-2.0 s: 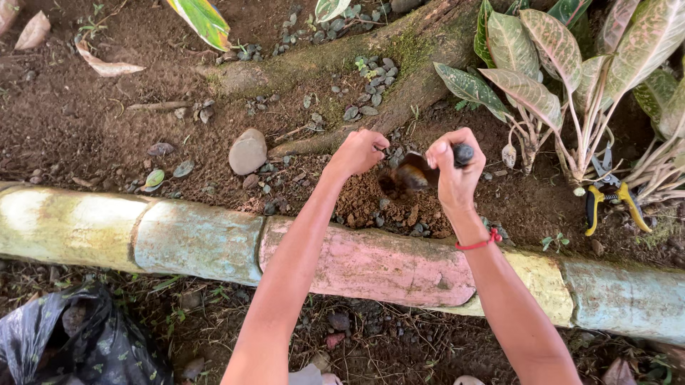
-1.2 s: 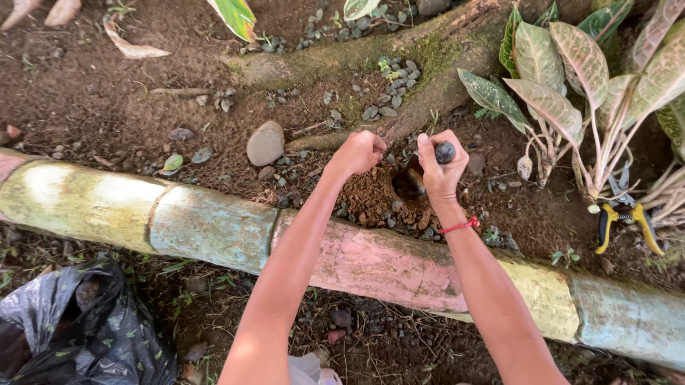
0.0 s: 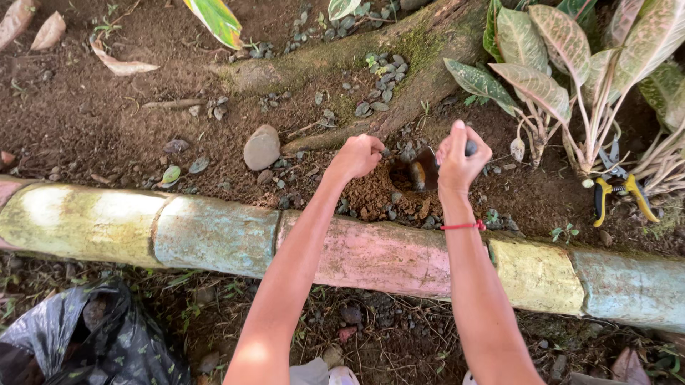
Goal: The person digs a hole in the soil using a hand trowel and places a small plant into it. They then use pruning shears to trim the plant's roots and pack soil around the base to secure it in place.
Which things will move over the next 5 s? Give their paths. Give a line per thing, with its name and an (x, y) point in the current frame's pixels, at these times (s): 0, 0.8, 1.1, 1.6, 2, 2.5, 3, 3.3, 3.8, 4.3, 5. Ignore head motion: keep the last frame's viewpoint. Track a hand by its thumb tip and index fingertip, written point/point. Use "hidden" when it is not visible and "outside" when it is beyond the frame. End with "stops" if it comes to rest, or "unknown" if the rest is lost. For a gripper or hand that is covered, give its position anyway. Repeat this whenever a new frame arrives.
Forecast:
hand trowel with black handle: (435, 166) (456, 172) (458, 165) (461, 170) (520, 146) (475, 159) (457, 167) (461, 165) (486, 166) (537, 164) (456, 152)
left hand: (377, 156)/(381, 149) (384, 165)/(394, 157) (382, 160)/(392, 151) (386, 170)/(398, 158) (443, 168)/(443, 150) (398, 154)/(398, 151) (383, 165)/(382, 161) (386, 162)/(394, 161) (415, 180)/(416, 158) (413, 163)/(414, 163) (391, 165)/(385, 167)
right hand: (456, 123)/(448, 149) (484, 135)/(475, 160) (502, 116)/(490, 144) (525, 135)/(513, 153) (586, 103)/(570, 133) (482, 133)/(484, 161) (489, 139)/(485, 162) (510, 126)/(503, 146) (559, 133)/(545, 151) (550, 132)/(554, 159) (480, 118)/(481, 136)

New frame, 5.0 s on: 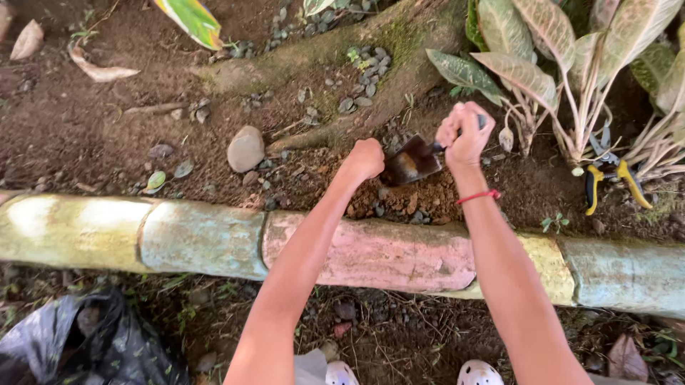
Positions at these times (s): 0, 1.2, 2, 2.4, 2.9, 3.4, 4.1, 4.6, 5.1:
hand trowel with black handle: (430, 153) (592, 160) (546, 188) (537, 207) stops
small plant with speckled red-veined leaves: (581, 66) (581, 66) (581, 66) (611, 37) (635, 42) (614, 27) (498, 30) (403, 68) (360, 67)
left hand: (377, 164)/(372, 167) (473, 174)/(458, 162) (509, 162)/(490, 172) (530, 158)/(511, 129) (530, 143)/(527, 132) (558, 122)/(566, 109) (497, 122)/(499, 107) (420, 140)/(421, 126) (386, 135)/(383, 126)
right hand: (458, 114)/(460, 132) (634, 61)/(621, 101) (599, 141)/(604, 151) (582, 138)/(606, 126) (627, 132)/(619, 128) (587, 157)/(557, 142) (519, 164)/(497, 158) (449, 164)/(441, 144) (410, 185)/(405, 177)

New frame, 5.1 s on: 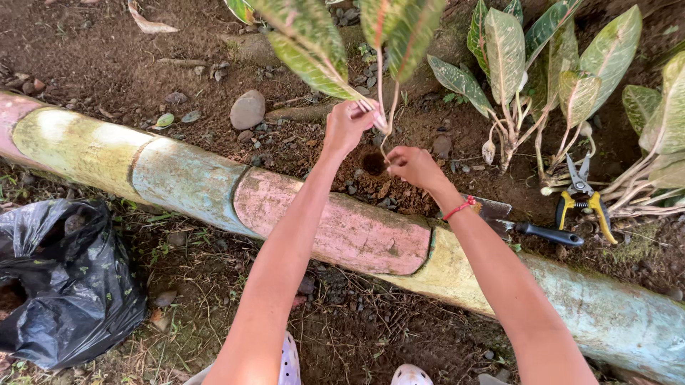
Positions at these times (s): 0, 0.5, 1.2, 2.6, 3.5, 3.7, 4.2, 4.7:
hand trowel with black handle: (505, 224) (505, 224) (505, 224) (507, 224) (432, 201) (429, 198) (446, 203) (447, 204)
small plant with speckled red-veined leaves: (366, 53) (374, 103) (387, 108) (396, 99) (399, 109) (398, 107) (398, 105) (403, 106)
left hand: (374, 113)/(374, 107) (365, 155)/(367, 149) (368, 155)/(368, 157) (373, 149)/(367, 143) (374, 153)/(372, 147) stops
right hand: (389, 169)/(389, 163) (381, 165)/(379, 166) (408, 169)/(406, 166) (515, 243)/(517, 226) (434, 211)/(443, 215) (437, 210)/(444, 205) (438, 208)/(452, 219) (441, 215)/(455, 211)

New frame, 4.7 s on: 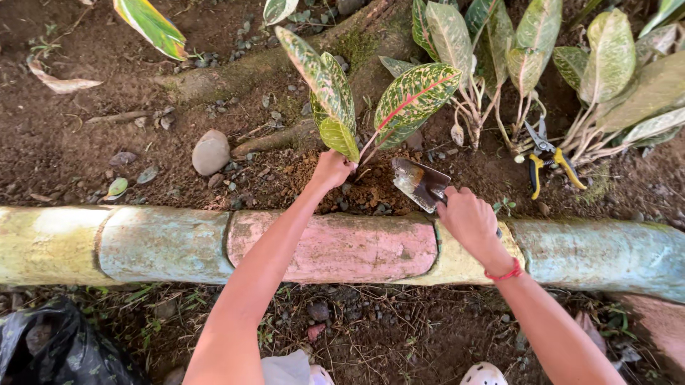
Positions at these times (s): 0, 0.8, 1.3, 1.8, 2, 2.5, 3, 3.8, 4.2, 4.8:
hand trowel with black handle: (441, 195) (422, 206) (400, 190) (422, 196) (420, 202) (418, 198) (394, 220) (408, 207) (400, 205) (408, 202)
right hand: (442, 208)/(453, 200) (439, 227)/(422, 203) (418, 206)/(412, 189) (456, 214)/(426, 193) (444, 222)/(425, 199) (431, 215)/(422, 192) (408, 242)/(404, 222) (432, 221)/(412, 205) (410, 225)/(409, 208) (422, 221)/(411, 202)

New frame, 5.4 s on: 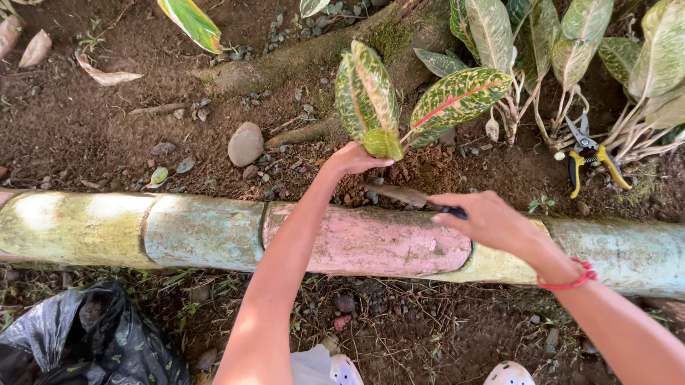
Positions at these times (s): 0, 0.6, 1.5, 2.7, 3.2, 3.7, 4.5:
hand trowel with black handle: (426, 201) (404, 200) (462, 197) (477, 183) stops
small plant with speckled red-veined leaves: (401, 109) (396, 111) (400, 108) (388, 120) (379, 129) (379, 129) (373, 125)
left hand: (390, 166)/(385, 155) (386, 162)/(383, 144) (392, 160)/(384, 145) (372, 188)/(369, 167) (379, 180)/(372, 168) (375, 176)/(375, 165) (367, 178)/(372, 166)
right hand: (436, 221)/(431, 201) (412, 221)/(411, 199) (462, 199)/(457, 194) (386, 187)/(393, 167) (391, 185)/(391, 168) (389, 181)/(389, 164) (388, 175)/(387, 168)

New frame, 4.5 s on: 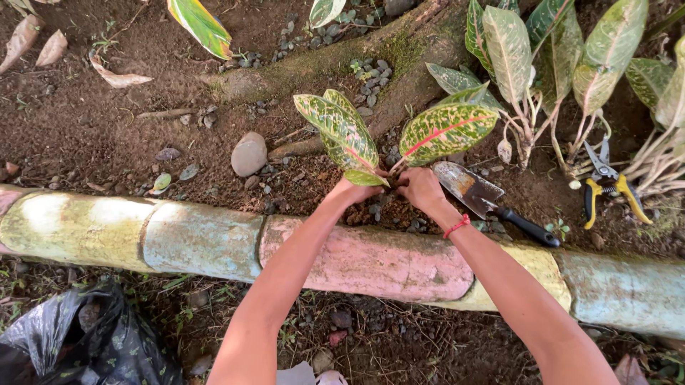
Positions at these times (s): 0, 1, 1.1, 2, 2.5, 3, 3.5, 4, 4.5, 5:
left hand: (379, 190)/(385, 178) (363, 199)/(362, 197) (363, 202)/(361, 193) (369, 186)/(359, 174) (366, 172)/(372, 173) (351, 191)/(343, 186) (385, 199)/(363, 200) (374, 202)/(369, 202) (372, 194)/(370, 192) (331, 189)/(326, 190)
right hand: (400, 190)/(399, 183) (394, 177)/(394, 174) (395, 178)/(395, 174) (401, 187)/(401, 177) (403, 192)/(402, 186) (365, 222)/(365, 216) (402, 191)/(401, 180) (407, 187)/(409, 185) (390, 216)/(388, 203) (386, 218)/(392, 209)

